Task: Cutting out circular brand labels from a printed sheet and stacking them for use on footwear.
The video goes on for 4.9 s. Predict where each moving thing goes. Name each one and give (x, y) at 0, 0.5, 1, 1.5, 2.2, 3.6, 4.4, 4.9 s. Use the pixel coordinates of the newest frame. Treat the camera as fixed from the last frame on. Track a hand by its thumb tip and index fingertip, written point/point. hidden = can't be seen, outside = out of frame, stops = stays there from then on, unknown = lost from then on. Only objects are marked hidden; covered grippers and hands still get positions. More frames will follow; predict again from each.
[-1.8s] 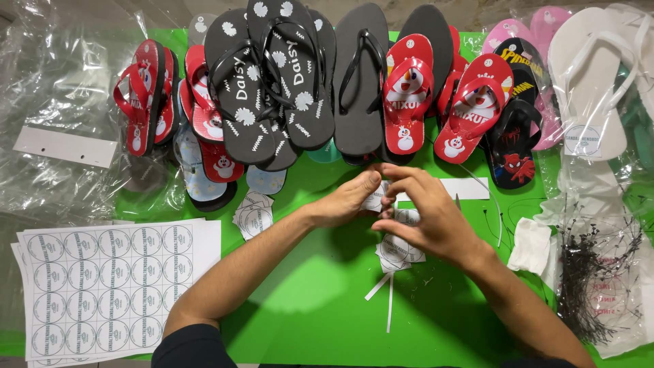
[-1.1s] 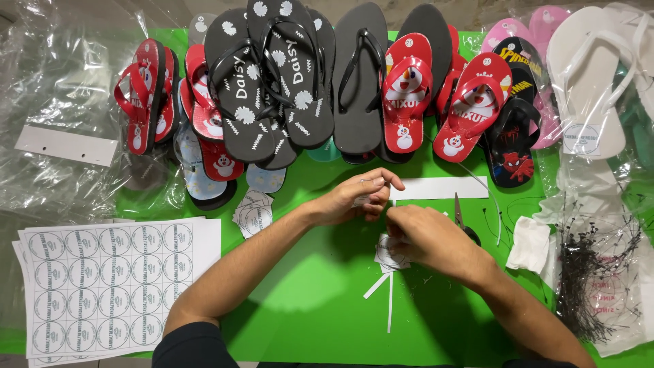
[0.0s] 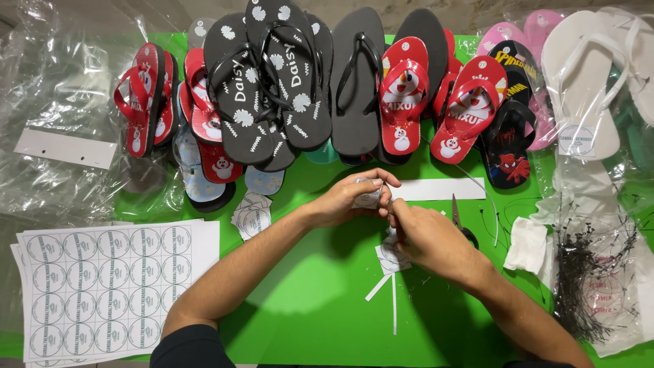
left hand: (381, 180)/(397, 183) (383, 175)/(399, 195) (377, 173)/(400, 191) (378, 172)/(398, 192) (372, 164)/(399, 188) (383, 172)/(397, 189) (383, 173)/(399, 179) (385, 177)/(400, 186)
right hand: (401, 247)/(398, 224) (391, 210)/(403, 209) (369, 214)/(384, 209) (407, 214)/(411, 205) (411, 249)/(408, 228) (372, 213)/(387, 191) (416, 250)/(404, 227) (399, 240)/(392, 234)

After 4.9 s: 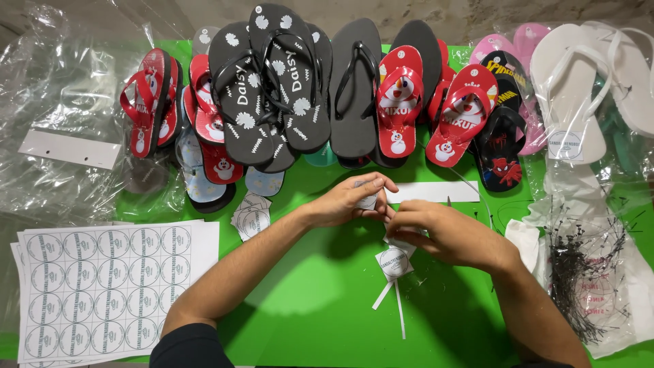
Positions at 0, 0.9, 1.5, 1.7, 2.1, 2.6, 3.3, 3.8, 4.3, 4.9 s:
square paper label with round logo: hidden hidden (395, 234) (399, 235) (402, 219) (381, 193) hidden hidden hidden hidden
left hand: (382, 179)/(396, 189) (372, 167)/(397, 197) (365, 162)/(388, 193) (366, 163)/(383, 198) (380, 173)/(379, 198) (368, 165)/(384, 187) (375, 172)/(390, 181) (375, 170)/(388, 184) (373, 169)/(388, 185) (368, 164)/(385, 183)
right hand: (396, 240)/(389, 234) (374, 213)/(376, 202) (404, 239)/(402, 214) (404, 242)/(404, 219) (412, 216)/(411, 197) (392, 210)/(377, 196) (415, 221)/(418, 211) (399, 235)/(399, 209) (394, 238)/(395, 216) (393, 238)/(395, 218)

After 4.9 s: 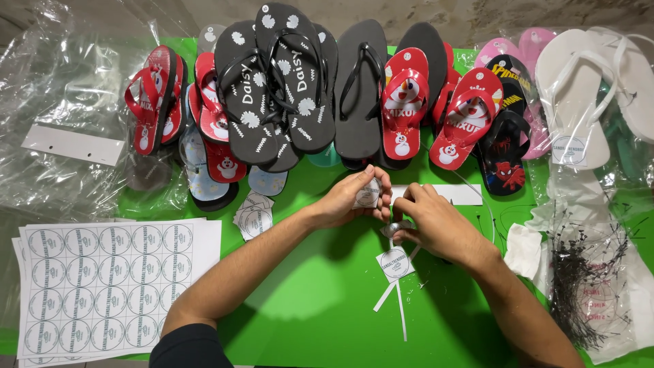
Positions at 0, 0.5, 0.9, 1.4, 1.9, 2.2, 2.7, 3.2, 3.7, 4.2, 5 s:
stack of cut paper labels: (367, 194) (366, 195) (367, 192) (371, 193) (366, 191) (367, 195) (367, 194) (371, 196) (376, 203) (373, 204) (386, 213)
square paper label with round logo: (394, 264) (394, 264) (394, 264) (394, 264) (392, 264) (393, 265) (392, 237) (385, 204) hidden hidden hidden
square paper label with round logo: (395, 230) (417, 217) (406, 201) (373, 194) hidden hidden hidden hidden hidden hidden hidden
left hand: (373, 164)/(390, 184) (377, 167)/(387, 186) (384, 175)/(389, 184) (381, 174)/(393, 177) (376, 170)/(389, 169) (374, 166)/(386, 188) (375, 166)/(388, 185) (379, 170)/(402, 183) (375, 178)/(406, 191) (368, 167)/(404, 183) (393, 193)/(401, 189)
right hand: (396, 239)/(399, 219) (408, 226)/(410, 212) (412, 196)/(401, 195) (389, 218)/(379, 188) (401, 264)/(389, 247) (400, 269)/(388, 246) (398, 236)/(398, 226) (395, 205)/(397, 195) (388, 197)/(396, 207) (375, 218)/(382, 211) (372, 228)/(387, 220)

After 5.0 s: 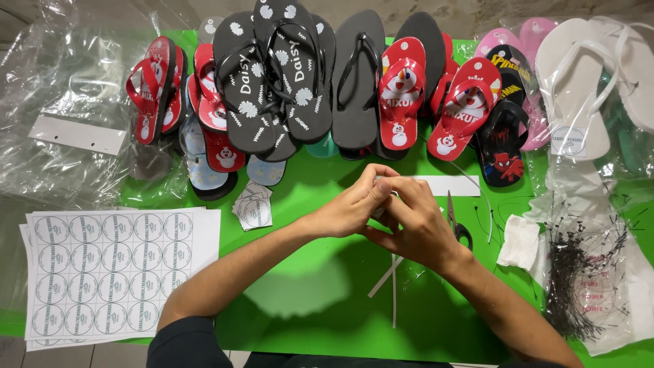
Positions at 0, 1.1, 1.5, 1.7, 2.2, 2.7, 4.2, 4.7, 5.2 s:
stack of cut paper labels: (382, 202) (334, 267) (335, 268) (334, 267) (334, 269) (335, 268) (376, 201) (371, 203) (378, 198)
small pile of cut paper labels: (252, 205) (258, 205) (269, 223) (274, 230) (276, 231) (279, 236) (347, 199) (340, 186) (336, 187)
left hand: (389, 182)/(398, 179) (263, 220)/(244, 196) (275, 238)/(256, 208) (279, 247)/(263, 220) (280, 246)/(266, 215) (280, 248)/(272, 221) (356, 199)/(365, 186) (355, 199)/(355, 173) (346, 193)/(350, 173)
right hand: (368, 217)/(383, 209) (346, 267)/(346, 266) (347, 268)/(347, 265) (346, 268)/(347, 265) (346, 268)/(346, 265) (346, 267)/(347, 265) (383, 202)/(395, 186) (371, 207)/(374, 189) (380, 201)/(381, 186)

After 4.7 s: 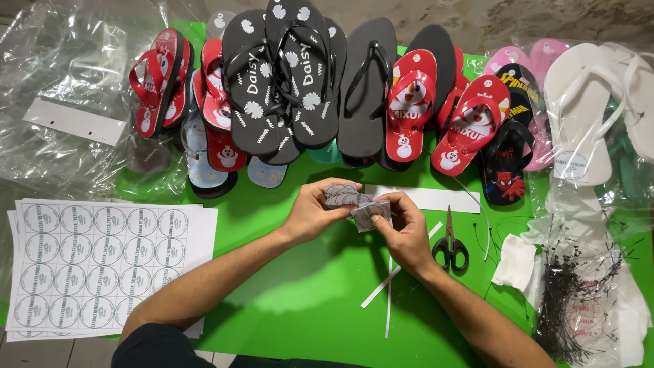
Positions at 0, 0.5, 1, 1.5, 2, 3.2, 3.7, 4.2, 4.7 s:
left hand: (357, 209)/(358, 183) (348, 203)/(353, 183) (351, 195)/(356, 180) (348, 202)/(355, 176) (351, 206)/(353, 180) (350, 205)/(356, 175) (348, 203)/(355, 175) (344, 199)/(350, 178) (354, 206)/(344, 181)

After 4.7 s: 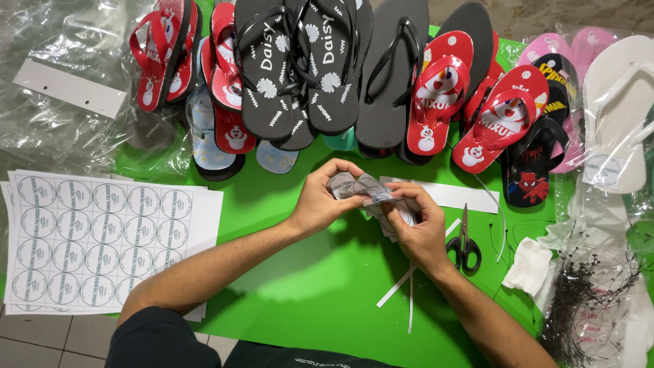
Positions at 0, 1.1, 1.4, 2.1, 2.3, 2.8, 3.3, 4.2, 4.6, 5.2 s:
stack of cut paper labels: (393, 211) (386, 209) (384, 213) (375, 215) (374, 214) (374, 217) (373, 212) stops
small pile of cut paper labels: (354, 188) (368, 199) (378, 208) (373, 215) (372, 214) (372, 217) (371, 212) (381, 207) stops
left hand: (371, 201)/(362, 172) (361, 188)/(364, 174) (372, 202)/(374, 202) (365, 215)/(378, 207) (366, 219)/(381, 200) (363, 224)/(380, 205) (353, 224)/(368, 202) (363, 216)/(380, 203) (359, 213)/(371, 201) (363, 213)/(376, 204)
right hand: (383, 204)/(390, 195) (383, 208)/(391, 196) (379, 209)/(382, 194) (373, 215)/(381, 208) (372, 218)/(382, 206) (372, 222)/(378, 207) (376, 220)/(379, 207) (381, 212)/(388, 196) (386, 212)/(391, 199) (383, 215)/(379, 209)

